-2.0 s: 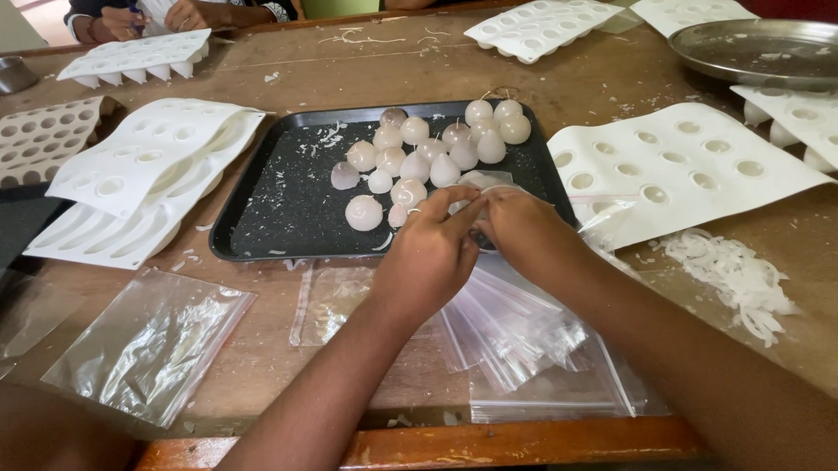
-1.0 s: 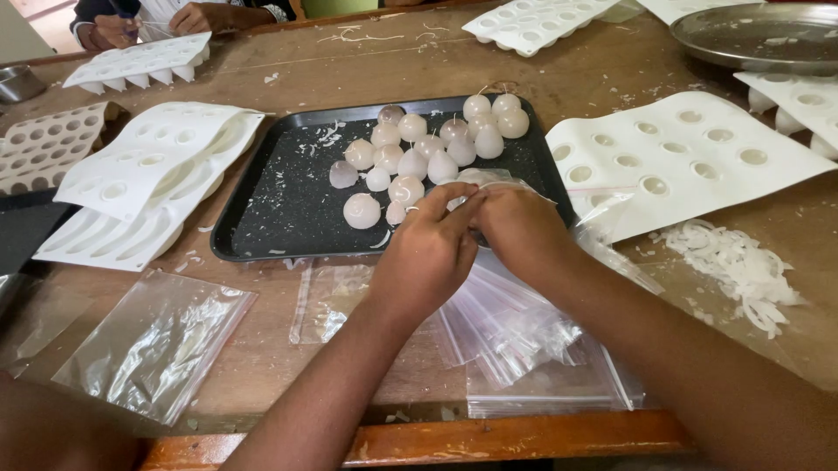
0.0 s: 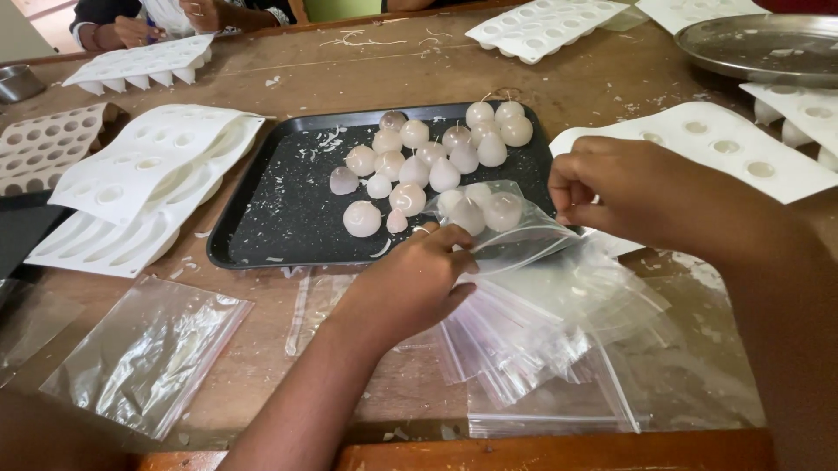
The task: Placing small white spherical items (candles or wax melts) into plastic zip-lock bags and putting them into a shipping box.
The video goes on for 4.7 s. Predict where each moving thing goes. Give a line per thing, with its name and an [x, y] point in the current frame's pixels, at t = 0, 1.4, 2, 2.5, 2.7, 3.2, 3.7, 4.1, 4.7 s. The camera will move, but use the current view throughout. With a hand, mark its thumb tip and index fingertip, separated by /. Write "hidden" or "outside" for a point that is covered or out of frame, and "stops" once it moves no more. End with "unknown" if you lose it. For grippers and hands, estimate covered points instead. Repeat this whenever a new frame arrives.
clear zip-lock bag with white candles: [504, 225] [485, 220] [498, 253] [502, 237] [490, 239] [495, 236] [488, 225] [488, 226] [497, 229]
left hand: [472, 284]/[468, 270] [479, 178]/[467, 143] [482, 186]/[472, 141] [473, 191]/[468, 172] [465, 180]/[458, 164] [480, 192]/[473, 181] [459, 183]/[450, 168] [470, 188]/[464, 179] [483, 196]/[473, 183]
right hand: [562, 223]/[567, 214] [511, 203]/[516, 168] [527, 194]/[552, 135] [534, 189]/[569, 131] [544, 196]/[560, 139] [534, 184]/[567, 127] [563, 168]/[590, 115] [564, 159]/[598, 113] [559, 180]/[583, 124]

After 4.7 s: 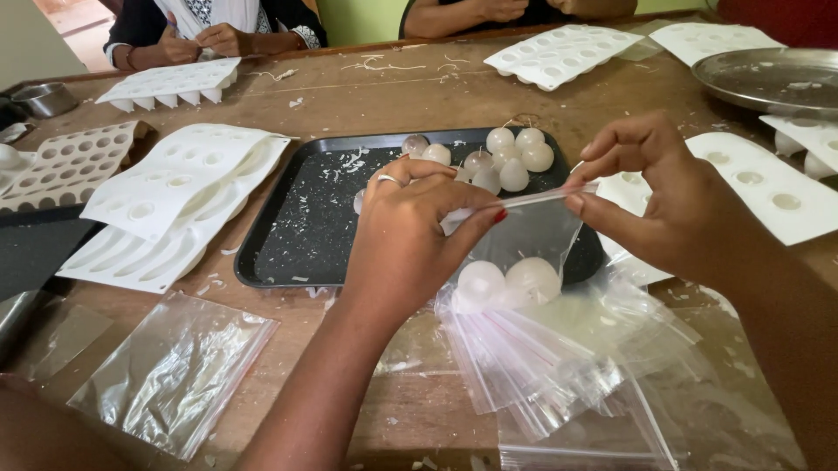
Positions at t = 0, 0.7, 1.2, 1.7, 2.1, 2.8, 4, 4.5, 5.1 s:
clear zip-lock bag with white candles: [513, 254] [511, 266] [502, 264] [477, 229] [538, 261] [506, 253] [517, 269] [511, 264] [451, 225]
left hand: [500, 221]/[490, 207] [511, 222]/[502, 210] [487, 211]/[487, 214] [448, 171]/[452, 180] [483, 205]/[463, 162] [499, 217]/[487, 206] [509, 231]/[499, 220] [490, 222]/[478, 216] [432, 175]/[416, 168]
right hand: [576, 207]/[600, 153] [549, 215]/[592, 155] [533, 217]/[571, 159] [492, 282]/[519, 213] [559, 190]/[598, 146] [536, 231]/[543, 173] [542, 228]/[574, 181] [550, 224]/[565, 175] [516, 262]/[514, 225]

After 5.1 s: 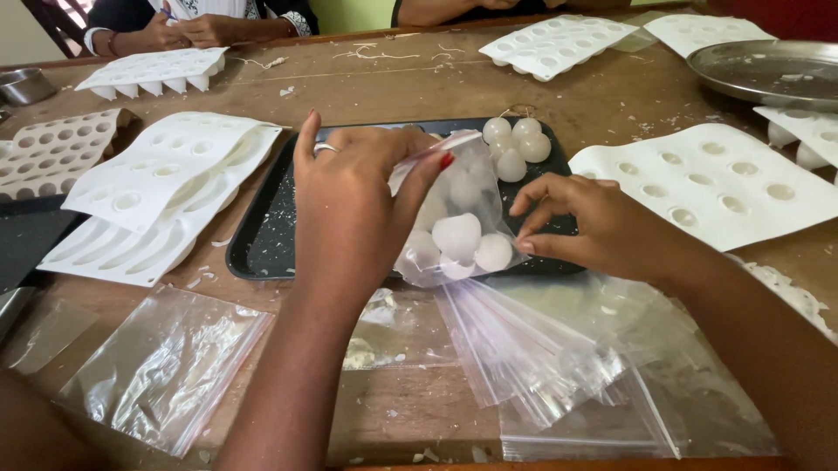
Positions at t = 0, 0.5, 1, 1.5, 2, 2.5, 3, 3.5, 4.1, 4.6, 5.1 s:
clear zip-lock bag with white candles: [458, 212] [493, 248] [515, 245] [565, 218] [551, 215] [537, 244] [534, 247] [535, 250] [525, 252] stops
left hand: [441, 158]/[424, 151] [503, 211]/[491, 201] [502, 206]/[491, 194] [483, 290]/[479, 261] [461, 268]/[451, 263] [509, 208]/[502, 193] [516, 211]/[505, 201] [521, 209]/[503, 188] [523, 211]/[512, 198] [505, 204]/[499, 198] [520, 222]/[514, 202]
right hand: [524, 251]/[522, 214] [521, 235]/[527, 174] [546, 222]/[550, 171] [594, 175]/[603, 151] [606, 163]/[610, 148] [549, 215]/[554, 171] [548, 214]/[560, 161] [544, 202]/[580, 168] [552, 210]/[576, 150] [558, 212]/[581, 155] [545, 216]/[567, 159]

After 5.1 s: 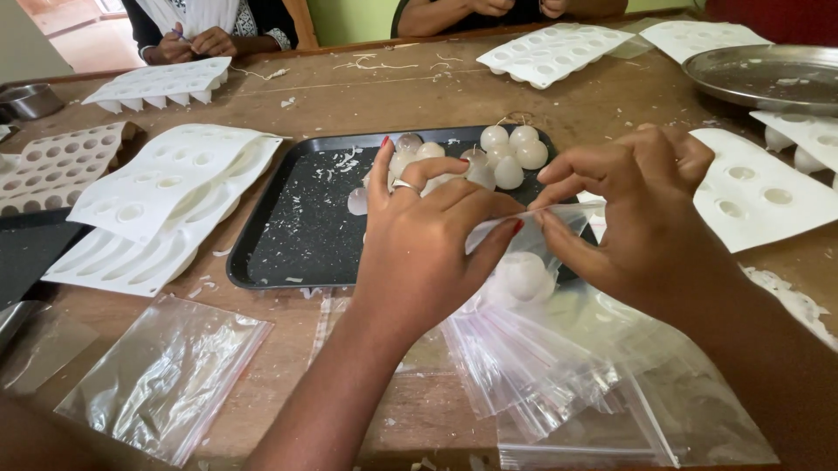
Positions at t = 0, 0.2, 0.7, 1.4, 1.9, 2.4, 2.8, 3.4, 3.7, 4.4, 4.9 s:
clear zip-lock bag with white candles: [521, 262] [522, 262] [513, 251] [514, 251] [482, 227] [442, 207] [450, 211] [470, 264] [479, 262] [505, 255] [512, 260]
left hand: [516, 228]/[510, 208] [514, 226]/[509, 219] [494, 212]/[489, 204] [513, 203]/[499, 198] [463, 172]/[448, 167] [407, 146]/[388, 138] [423, 149]/[405, 143] [507, 221]/[492, 202] [499, 221]/[482, 207] [492, 220]/[478, 210] [501, 226]/[493, 215]
right hand: [542, 221]/[561, 165] [546, 223]/[561, 161] [554, 212]/[575, 160] [547, 218]/[547, 192] [523, 244]/[521, 184] [508, 265]/[507, 245] [501, 268]/[493, 219] [516, 229]/[514, 191] [526, 216]/[529, 182] [540, 220]/[551, 182] [532, 221]/[560, 179]

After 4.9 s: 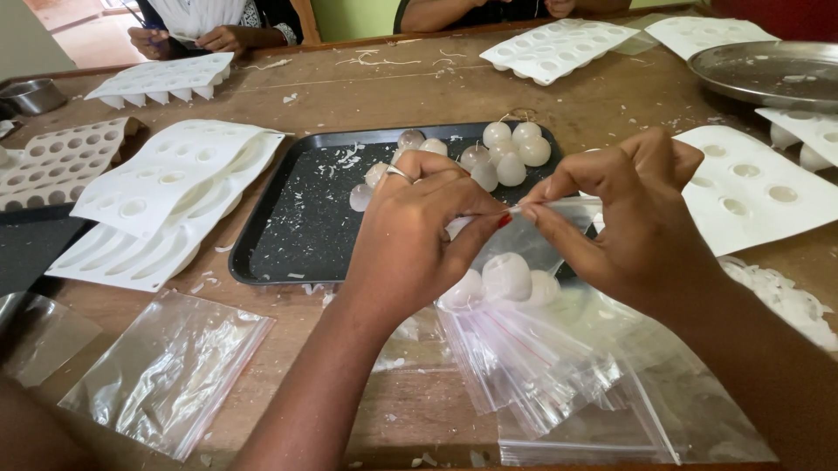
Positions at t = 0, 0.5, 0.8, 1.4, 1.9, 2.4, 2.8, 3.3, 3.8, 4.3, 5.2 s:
left hand: [501, 224]/[492, 213] [503, 223]/[490, 208] [506, 217]/[496, 202] [498, 215]/[487, 202] [498, 213]/[489, 203] [497, 211]/[489, 195] [502, 215]/[493, 211] [497, 209]/[490, 198] [500, 210]/[492, 198] [500, 212]/[490, 197] [505, 208]/[501, 198]
right hand: [531, 219]/[560, 177] [532, 226]/[539, 184] [527, 228]/[538, 187] [532, 220]/[540, 175] [526, 220]/[554, 178] [537, 213]/[550, 172] [535, 216]/[554, 178] [520, 222]/[532, 181] [526, 213]/[529, 194] [521, 219]/[529, 195] [542, 212]/[547, 192]

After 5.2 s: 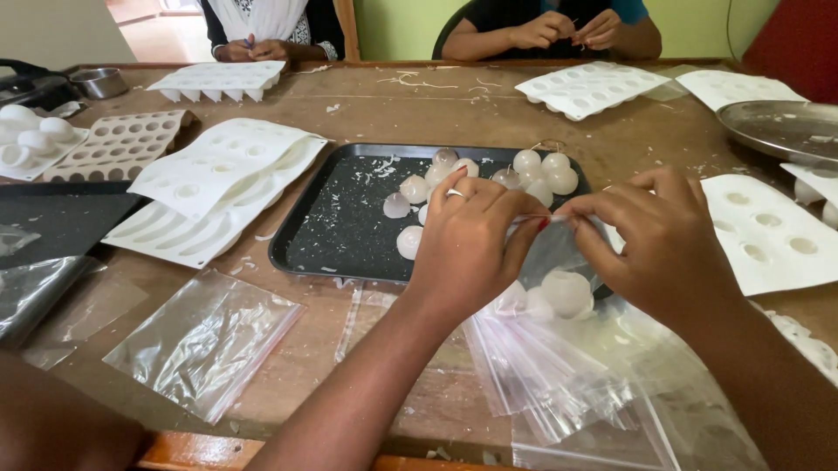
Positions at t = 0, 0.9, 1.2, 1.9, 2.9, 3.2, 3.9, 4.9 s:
clear zip-lock bag with white candles: [553, 268] [546, 271] [541, 267] [542, 269] [527, 226] [527, 223] [546, 255] outside
left hand: [539, 222]/[536, 212] [542, 225]/[535, 208] [532, 213]/[529, 208] [536, 213]/[530, 207] [498, 179]/[494, 166] [489, 180]/[485, 170] [541, 213]/[526, 199] unknown
right hand: [571, 230]/[577, 212] [574, 226]/[590, 187] [570, 221]/[598, 186] [571, 217]/[611, 175] [552, 236]/[554, 200] [562, 232]/[564, 218] [584, 240]/[586, 187] unknown

